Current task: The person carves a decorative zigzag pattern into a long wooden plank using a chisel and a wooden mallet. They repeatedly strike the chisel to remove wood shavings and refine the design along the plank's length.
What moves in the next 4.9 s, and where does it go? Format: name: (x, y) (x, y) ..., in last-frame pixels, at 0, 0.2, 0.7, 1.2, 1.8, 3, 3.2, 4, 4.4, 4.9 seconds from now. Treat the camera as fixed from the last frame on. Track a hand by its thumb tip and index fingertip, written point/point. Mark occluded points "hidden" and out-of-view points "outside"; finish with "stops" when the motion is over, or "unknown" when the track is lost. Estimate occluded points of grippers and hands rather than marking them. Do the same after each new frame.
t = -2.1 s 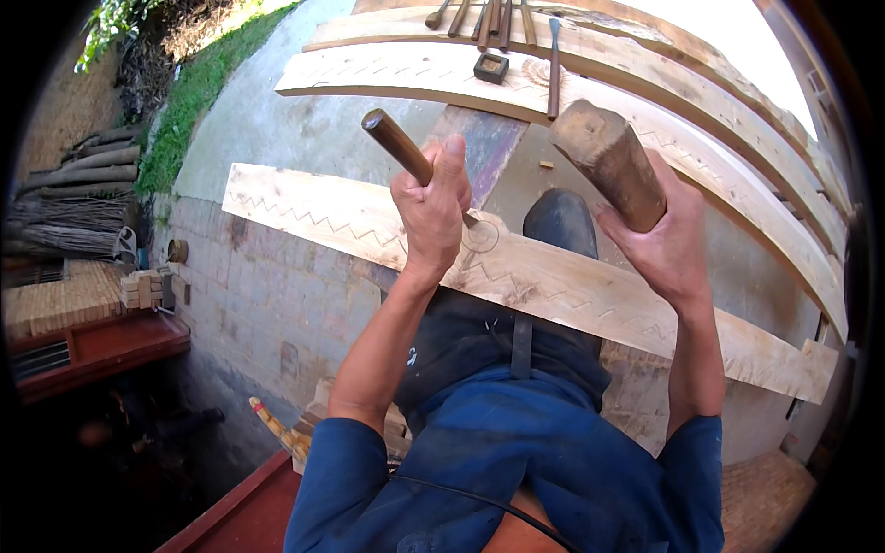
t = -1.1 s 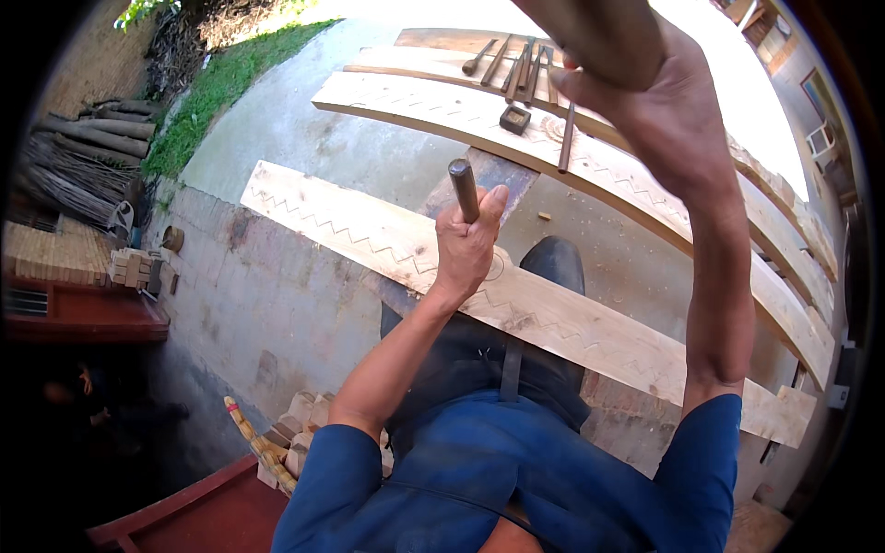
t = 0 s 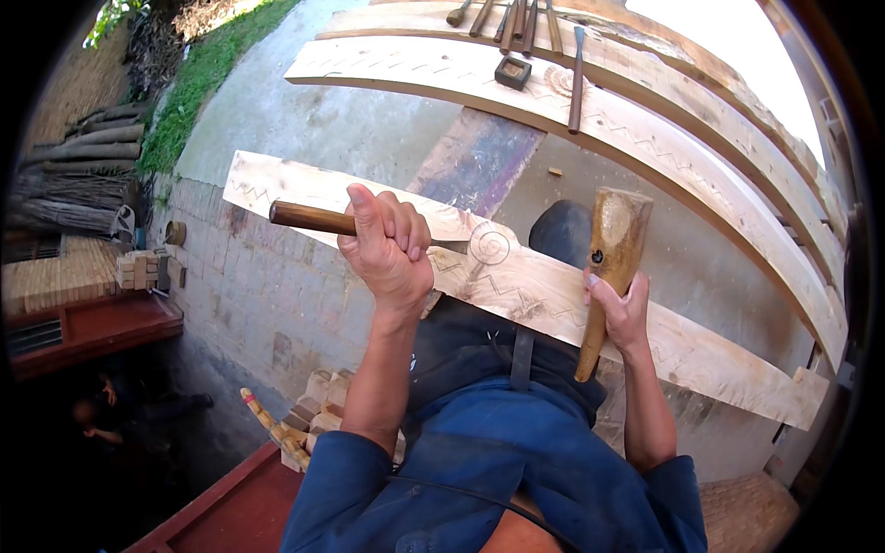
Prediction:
wooden mallet: (613, 270) (610, 268) (607, 267) (607, 266) (588, 136) (484, 97) (626, 98) (575, 301) (572, 301) (569, 307)
chisel with glossy brown handle: (366, 228) (376, 220) (386, 210) (418, 172) (414, 190) (415, 207) (380, 224) (427, 169) (454, 70) (471, 55)
left hand: (340, 192)/(382, 233) (360, 179)/(391, 227) (378, 167)/(400, 222) (440, 129)/(437, 189) (441, 146)/(438, 202) (451, 172)/(443, 223) (371, 184)/(398, 233) (445, 161)/(446, 137) (452, 85)/(461, 78) (467, 59)/(474, 55)
right hand: (591, 276)/(591, 281) (589, 277)/(591, 284) (587, 278)/(593, 284) (586, 277)/(592, 280) (575, 192)/(590, 149) (475, 47)/(475, 29) (583, 169)/(597, 131) (559, 324)/(597, 276) (556, 320)/(593, 280) (554, 321)/(590, 282)

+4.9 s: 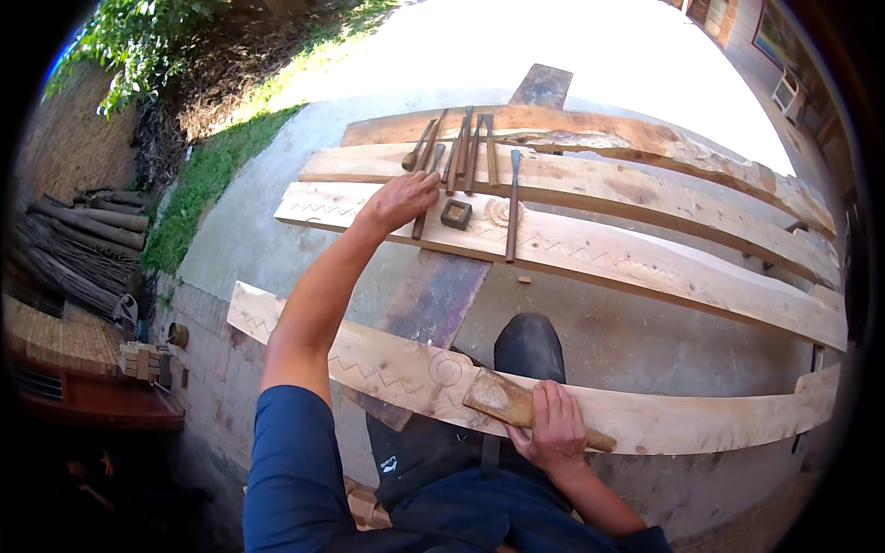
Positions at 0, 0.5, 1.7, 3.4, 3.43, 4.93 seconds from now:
wooden mallet: (526, 409) (525, 410) (523, 408) (550, 382) (550, 380) (432, 281)
chisel with glossy brown handle: (427, 194) hidden (406, 204) stops
long chisel with dark reddish handle: (473, 153) (473, 153) (391, 183) (343, 347) (344, 349) (400, 318)
left hand: (424, 199)/(429, 195) (451, 182)/(443, 183) (351, 175)/(351, 169) (368, 352)/(367, 340) (373, 357)/(371, 344) (426, 349)/(417, 345)
right hand: (516, 422)/(540, 386) (514, 423)/(539, 387) (513, 424)/(537, 385) (537, 405)/(551, 382) (541, 398)/(547, 384) (453, 316)/(444, 248)

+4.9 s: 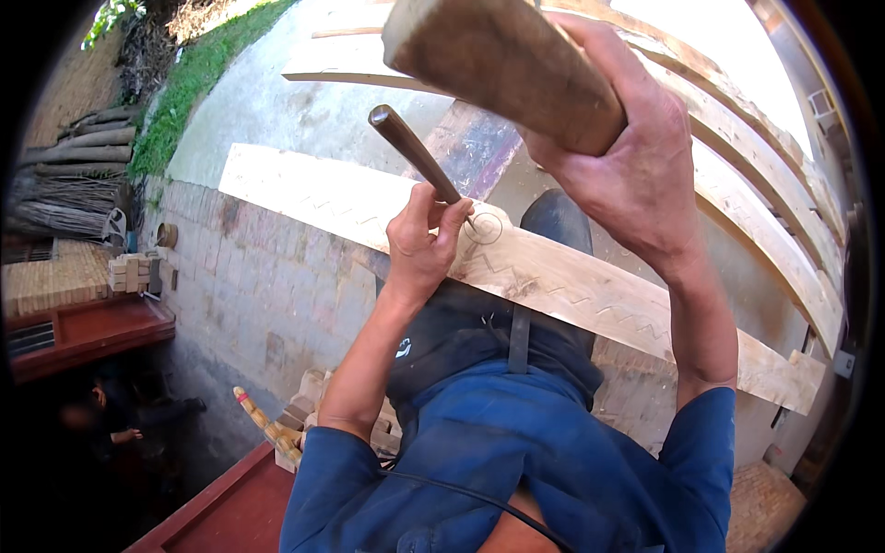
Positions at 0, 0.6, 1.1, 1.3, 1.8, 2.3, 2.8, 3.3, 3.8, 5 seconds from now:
wooden mallet: (519, 76) (475, 132) (477, 131) outside (534, 129) (499, 146) (473, 117) (526, 146) (586, 10) (581, 110)
long chisel with dark reddish handle: (429, 166) (454, 216) (430, 202) (435, 204) (441, 208) (440, 214) (448, 217) (454, 223) (458, 222) (471, 198)
left hand: (461, 201)/(450, 194) (468, 185)/(459, 174) (478, 169)/(460, 213) (477, 169)/(449, 219) (440, 145)/(423, 201) (464, 161)/(463, 184) (472, 172)/(453, 229) (507, 217)/(482, 238) (476, 172)/(473, 225) (537, 192)/(482, 228)
right hand: (537, 126)/(542, 38) (503, 128)/(435, 59) (466, 114)/(455, 78) (492, 36)/outside (563, 138)/(575, 87) (506, 126)/(515, 111) (506, 178)/(532, 100) (519, 132)/(517, 84) (524, 136)/(569, 33) (613, 127)/(623, 65)

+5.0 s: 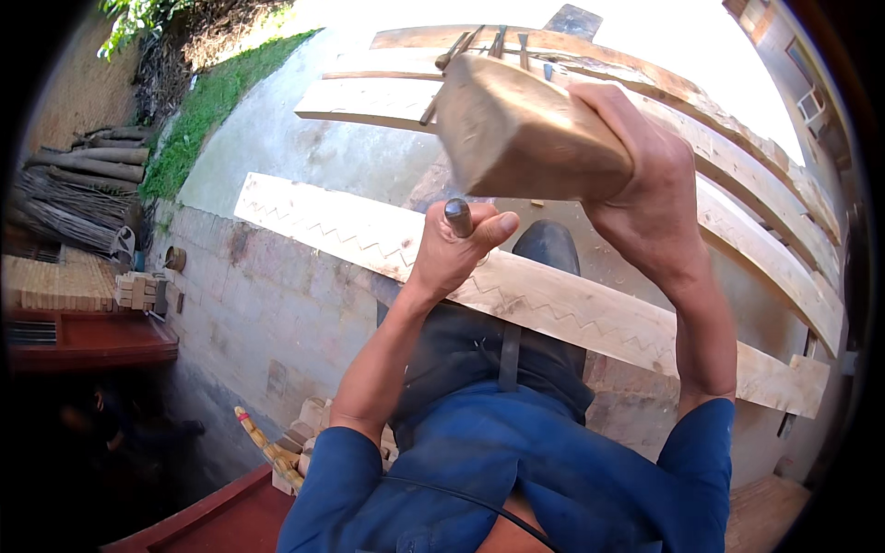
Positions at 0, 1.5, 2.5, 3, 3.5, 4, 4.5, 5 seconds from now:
wooden mallet: (539, 138) (744, 227) (677, 253) (682, 259) (771, 302) (798, 293) (711, 224) (792, 268)
long chisel with dark reddish handle: (459, 221) (534, 268) (542, 282) (546, 289) (541, 255) (536, 254) (529, 251) (523, 243)
left hand: (515, 215)/(469, 248) (584, 242)/(541, 268) unknown
right hand: (569, 151)/(569, 97) (686, 224)/(717, 186) (640, 264)/(662, 231) (644, 270)/(666, 241) (779, 266)/(807, 230) (781, 244)/(817, 222) (676, 225)/(701, 191) (809, 239)/(828, 200)

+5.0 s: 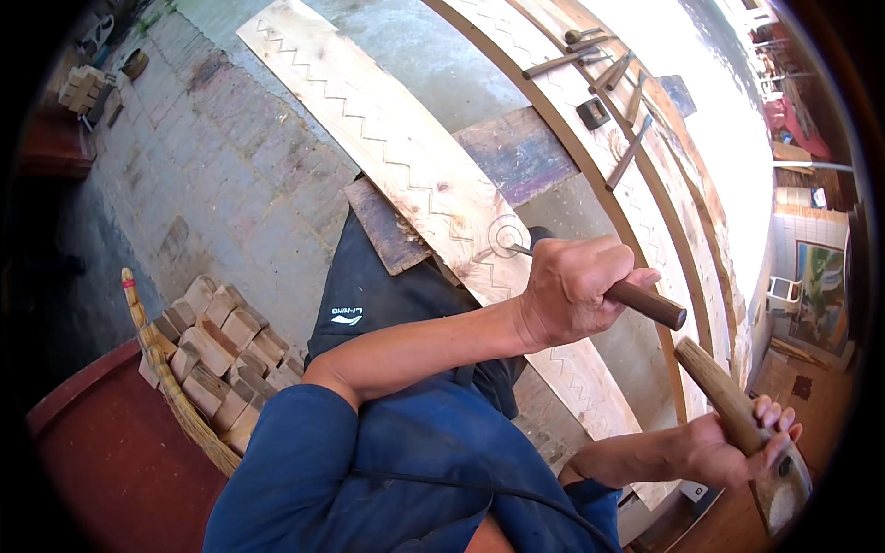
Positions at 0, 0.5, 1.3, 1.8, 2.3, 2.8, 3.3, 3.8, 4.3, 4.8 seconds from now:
wooden mallet: (750, 431) (740, 356) (742, 371) (695, 303) (622, 309) (549, 321) (534, 330) stops
long chisel with dark reddish handle: (597, 285) (593, 292) (586, 286) (593, 279) (552, 353) (535, 319) (540, 121) (562, 80) stops
left hand: (651, 276)/(605, 282) (647, 284)/(603, 296) (647, 277)/(595, 293) (645, 275)/(590, 284) (587, 405)/(570, 388) (540, 350)/(568, 346) (504, 146)/(525, 141) (533, 88)/(542, 88) (543, 82)/(555, 84) (541, 69)/(548, 61)
right hand: (773, 429)/(791, 414) (706, 336)/(742, 338) (710, 339)/(748, 346) (682, 318)/(738, 305) (598, 318)/(631, 306) (538, 325)/(572, 307) (500, 333)/(556, 309) stops

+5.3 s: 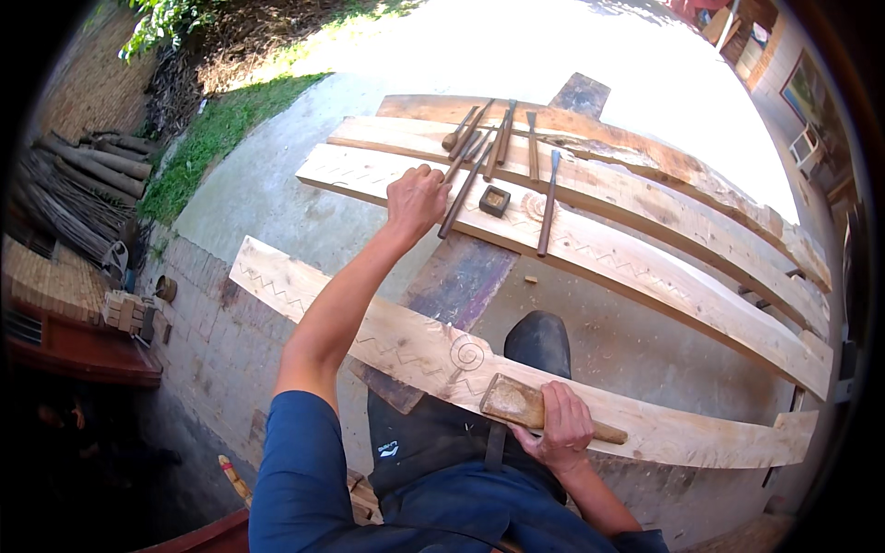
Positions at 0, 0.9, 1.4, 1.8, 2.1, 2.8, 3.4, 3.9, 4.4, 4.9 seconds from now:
wooden mallet: (539, 409) (540, 410) (539, 409) (541, 408) (538, 409) (595, 403) (604, 376) (606, 377) (638, 362) (690, 323)
slim chisel with light brown handle: (495, 147) (470, 131) (433, 137) (447, 160) (471, 144) (570, 313) (558, 392) (559, 392) (560, 355) (565, 349)
left hand: (448, 189)/(440, 185) (465, 140)/(453, 149) (365, 141)/(366, 127) (410, 134)/(411, 122) (460, 108)/(462, 100) (578, 342)/(586, 274) (591, 395)/(563, 398) (591, 390)/(564, 395) (584, 337)/(550, 361) (580, 329)/(549, 355)
right hand: (515, 423)/(548, 385) (514, 422)/(547, 386) (515, 423)/(547, 386) (515, 422)/(547, 385) (514, 423)/(548, 386) (597, 394)/(588, 378) (612, 382)/(592, 386) (609, 383)/(593, 385) (599, 380)/(618, 359) (672, 337)/(688, 286)

